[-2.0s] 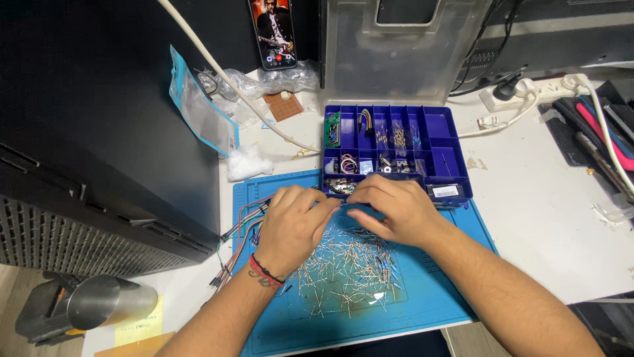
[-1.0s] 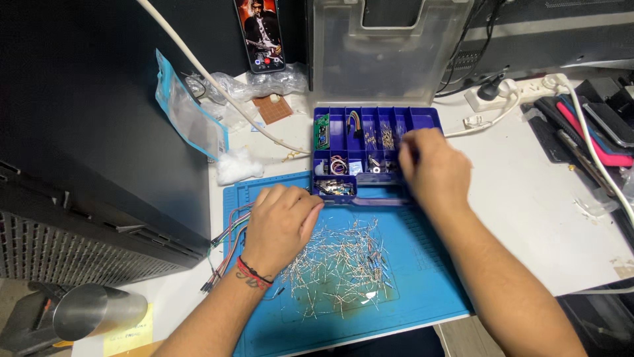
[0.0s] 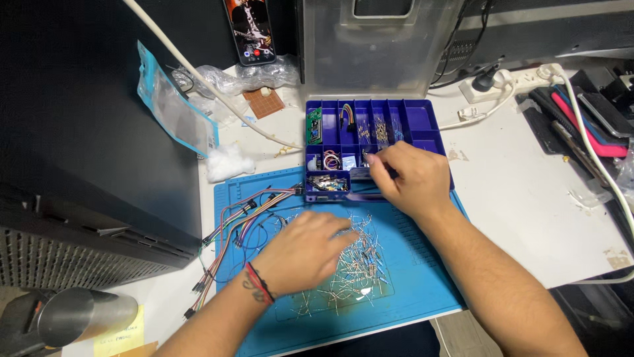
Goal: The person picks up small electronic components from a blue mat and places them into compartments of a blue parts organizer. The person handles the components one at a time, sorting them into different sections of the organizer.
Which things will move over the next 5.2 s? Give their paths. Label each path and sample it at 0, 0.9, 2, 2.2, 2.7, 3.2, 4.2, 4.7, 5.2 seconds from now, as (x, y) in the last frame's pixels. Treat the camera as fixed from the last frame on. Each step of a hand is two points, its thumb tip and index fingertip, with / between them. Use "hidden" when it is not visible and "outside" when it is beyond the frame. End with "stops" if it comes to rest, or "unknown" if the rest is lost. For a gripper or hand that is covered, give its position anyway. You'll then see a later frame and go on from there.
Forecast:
left hand: (334, 253)/(354, 237) (344, 247)/(335, 244) (326, 244)/(317, 247) (332, 244)/(322, 243) (325, 223)/(326, 209) (329, 217)/(331, 212) (322, 256)/(327, 242) (323, 241)/(316, 242) (322, 227)/(315, 234)
right hand: (370, 154)/(377, 163) (359, 173)/(368, 181) (346, 239)/(349, 235) (345, 236)/(348, 232) (338, 218)/(337, 214) (346, 196)/(342, 193) (357, 188)/(354, 188) (340, 249)/(350, 239) (336, 230)/(339, 226)

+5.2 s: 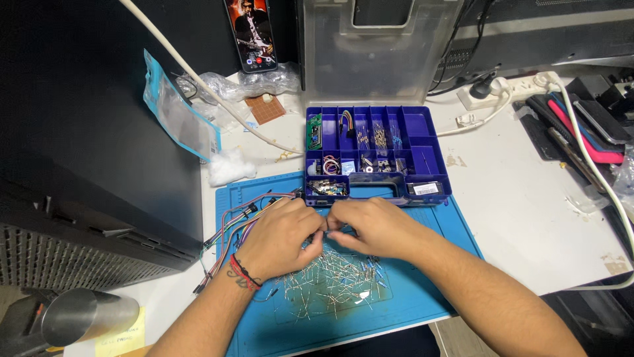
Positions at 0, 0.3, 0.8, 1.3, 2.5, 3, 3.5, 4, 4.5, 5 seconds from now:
small tan resistor: hidden hidden hidden hidden hidden hidden (328, 224) (329, 217) (326, 216) (413, 131)
left hand: (321, 230)/(314, 237) (324, 230)/(316, 232) (327, 225)/(325, 223) (319, 233)/(306, 241) (323, 237)/(311, 241) (325, 236)/(316, 236) (326, 231)/(323, 222) (318, 219)/(323, 213) (320, 219)/(324, 214) (321, 220)/(322, 209)
right hand: (334, 234)/(337, 230) (333, 225)/(338, 224) (334, 222)/(341, 221) (371, 239)/(375, 234) (366, 236)/(364, 230) (343, 235)/(346, 227) (336, 226)/(335, 225) (337, 215)/(336, 212) (332, 216)/(334, 216) (419, 135)/(416, 128)

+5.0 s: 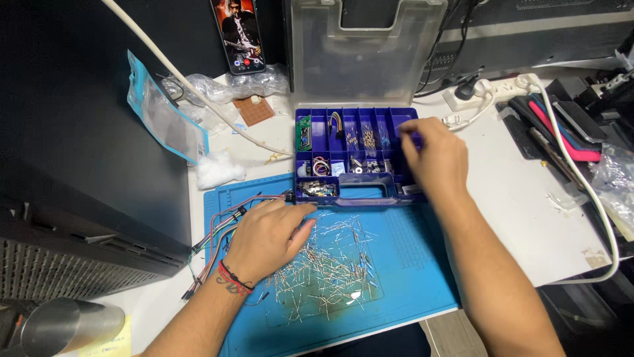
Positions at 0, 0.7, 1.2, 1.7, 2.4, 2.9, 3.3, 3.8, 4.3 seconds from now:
pile of loose resistors: (323, 266) (323, 266) (323, 266) (303, 253) (300, 263) (300, 263) (300, 263) (293, 265) (288, 264)
left hand: (311, 221)/(312, 211) (307, 221)/(307, 215) (297, 226)/(285, 235) (368, 332)/(372, 285) (295, 223)/(306, 216) (274, 207)/(291, 208) (274, 205)/(290, 208) (270, 203)/(286, 205) (247, 194)/(267, 197)
right hand: (406, 136)/(403, 129) (405, 124)/(413, 97) (347, 201)/(365, 201) (341, 198)/(360, 200) (334, 206)/(336, 204) (322, 250)/(317, 246) (333, 235)/(327, 234) (305, 262)/(301, 249) (296, 278)/(276, 251)

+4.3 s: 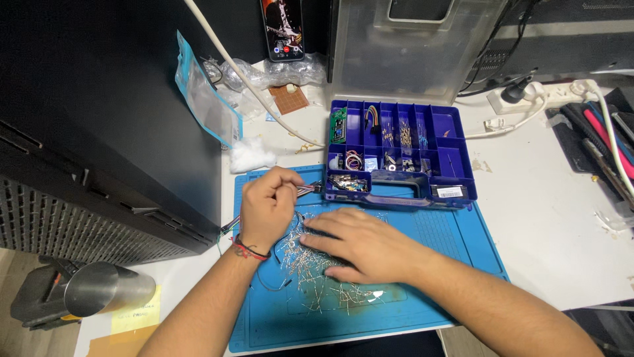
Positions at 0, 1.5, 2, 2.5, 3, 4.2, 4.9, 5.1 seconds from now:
black jumper wire: hidden (283, 240) (298, 218) (340, 224) (345, 207) (326, 197) (366, 212) (340, 203)
pile of loose resistors: (317, 256) (332, 259) stops
left hand: (282, 182)/(301, 186) (281, 210)/(290, 210) (299, 198)/(294, 197) (335, 207)/(344, 206) (336, 205)/(341, 199) (302, 174)/(308, 156) (354, 238)/(367, 236) (335, 213)/(345, 203)
right hand: (323, 270)/(305, 241) (341, 227)/(335, 222) (343, 227)/(331, 215) (348, 218)/(340, 210) (352, 215)/(348, 218) (344, 241)/(346, 241) (385, 177)/(378, 182) (352, 208)/(353, 212)

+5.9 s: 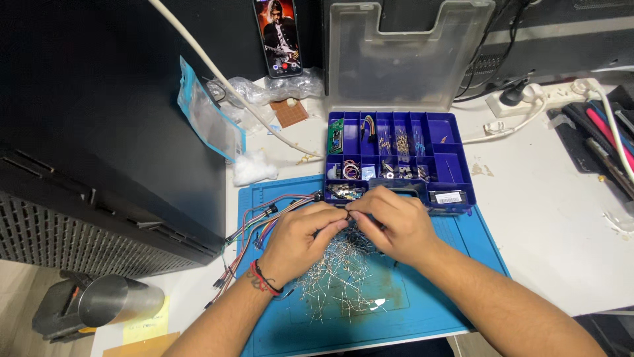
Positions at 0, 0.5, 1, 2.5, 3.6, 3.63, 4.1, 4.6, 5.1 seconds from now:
black jumper wire: (348, 215) (346, 219) (346, 227) (344, 213) (340, 208) (339, 208) (351, 183) (347, 165) (343, 169)
left hand: (340, 221)/(355, 212) (341, 221)/(354, 218) (342, 235)/(346, 227) (337, 215)/(338, 209) (332, 215)/(335, 204) (331, 214)/(334, 204) (325, 202)/(321, 190) (312, 196)/(310, 191) (304, 192)/(303, 188)
right hand: (353, 211)/(348, 208) (355, 210)/(346, 213) (352, 226)/(349, 225) (348, 232)/(347, 211) (349, 215)/(347, 208) (348, 216)/(345, 209) (363, 181)/(357, 181) (358, 167)/(353, 163) (350, 183)/(344, 173)

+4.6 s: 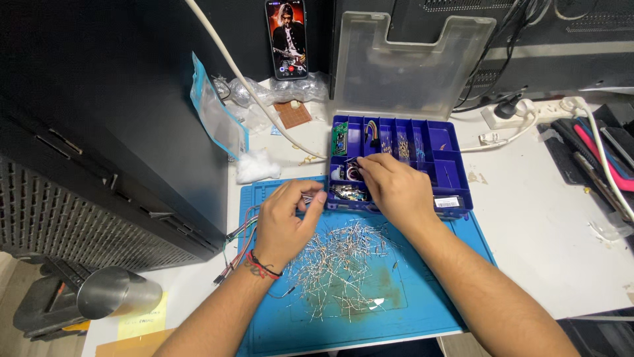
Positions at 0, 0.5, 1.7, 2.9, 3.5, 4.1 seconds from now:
left hand: (320, 194)/(318, 190) (313, 189)/(313, 186) (309, 187)/(312, 185) (292, 190)/(311, 182) stops
right hand: (365, 168)/(360, 165) (356, 183)/(350, 173) (352, 194)/(356, 156) (340, 199)/(352, 174) (341, 200)/(350, 169) (346, 189)/(351, 165)

